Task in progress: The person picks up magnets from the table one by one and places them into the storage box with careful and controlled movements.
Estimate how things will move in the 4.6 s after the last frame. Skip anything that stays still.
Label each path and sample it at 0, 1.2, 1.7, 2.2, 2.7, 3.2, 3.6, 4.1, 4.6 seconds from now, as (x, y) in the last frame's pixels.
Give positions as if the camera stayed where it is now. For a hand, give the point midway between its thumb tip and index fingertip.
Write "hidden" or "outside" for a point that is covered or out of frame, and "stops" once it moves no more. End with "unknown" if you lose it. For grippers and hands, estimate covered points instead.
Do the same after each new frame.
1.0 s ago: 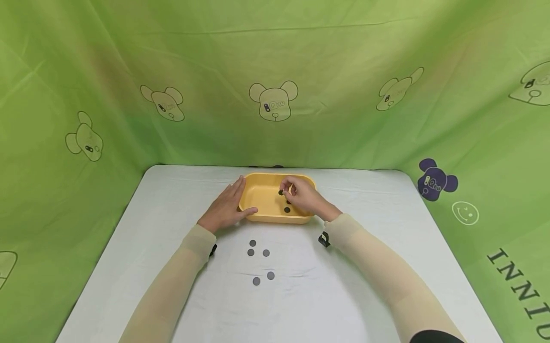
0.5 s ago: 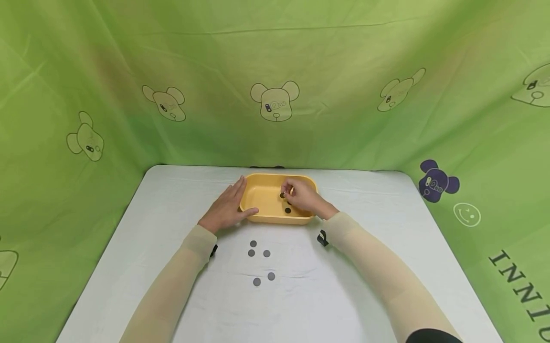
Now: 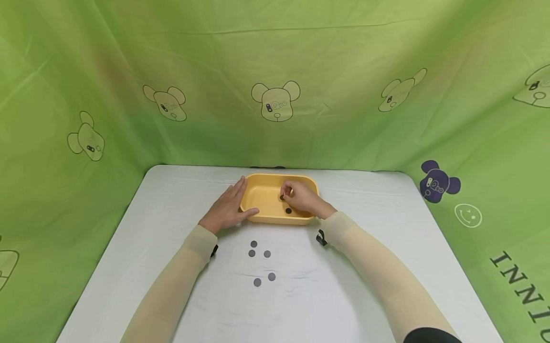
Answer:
right hand: (298, 196) (298, 197) (299, 197) (299, 196) (297, 194) (298, 197) (301, 203) (307, 211) (311, 233)

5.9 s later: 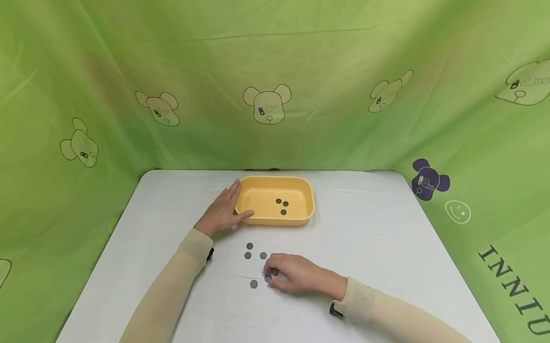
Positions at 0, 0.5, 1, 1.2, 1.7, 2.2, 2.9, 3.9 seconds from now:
dark round magnet: (268, 278) (268, 279) (269, 279) (269, 281) (270, 282) (274, 266) (284, 233) (286, 208)
right hand: (281, 280) (281, 280) (282, 281) (282, 282) (284, 282) (290, 265) (301, 233) (302, 208)

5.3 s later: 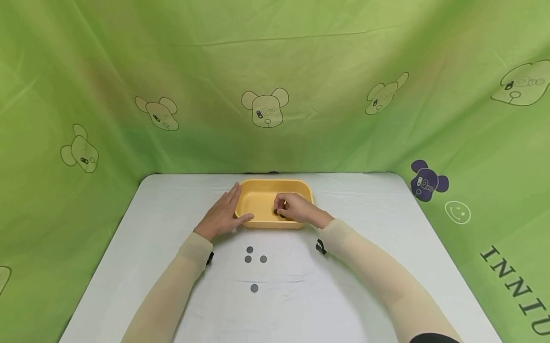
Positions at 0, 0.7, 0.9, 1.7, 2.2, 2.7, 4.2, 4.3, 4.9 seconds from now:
left hand: (261, 200) (260, 200) (260, 200) (260, 200) (260, 199) (260, 200) (251, 211) (252, 216) (260, 243)
right hand: (291, 210) (291, 211) (291, 211) (298, 191) (312, 193) (313, 198) unknown

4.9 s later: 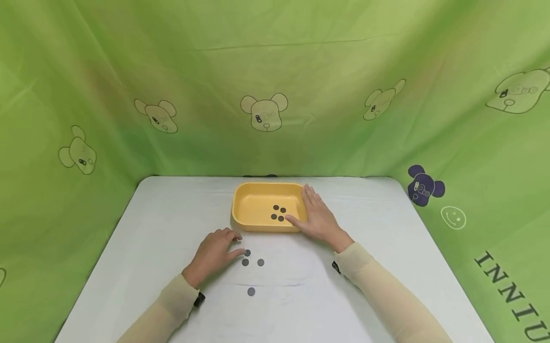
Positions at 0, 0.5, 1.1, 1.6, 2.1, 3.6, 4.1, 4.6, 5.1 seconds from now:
dark round magnet: (245, 262) (245, 262) (246, 262) (244, 261) (240, 260) (252, 240) (260, 221) (264, 209) (265, 207)
left hand: (257, 246) (259, 257) (260, 257) (259, 260) (255, 261) (267, 242) (274, 222) (278, 210) (280, 208)

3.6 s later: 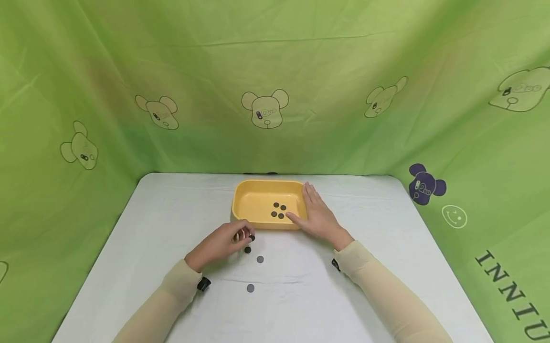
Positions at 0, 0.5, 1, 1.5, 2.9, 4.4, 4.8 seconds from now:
dark round magnet: (252, 237) (260, 218) (264, 207) (265, 204) (265, 211) stops
left hand: (267, 239) (275, 219) (278, 207) (280, 205) (281, 211) (282, 203) (277, 207)

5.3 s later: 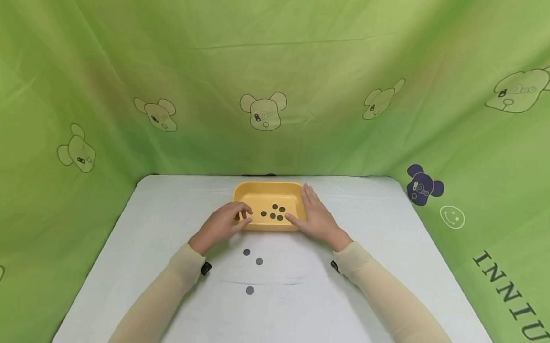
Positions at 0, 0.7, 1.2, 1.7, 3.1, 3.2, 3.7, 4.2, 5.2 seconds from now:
left hand: (265, 217) (255, 232) (259, 242) (262, 249) (262, 253) stops

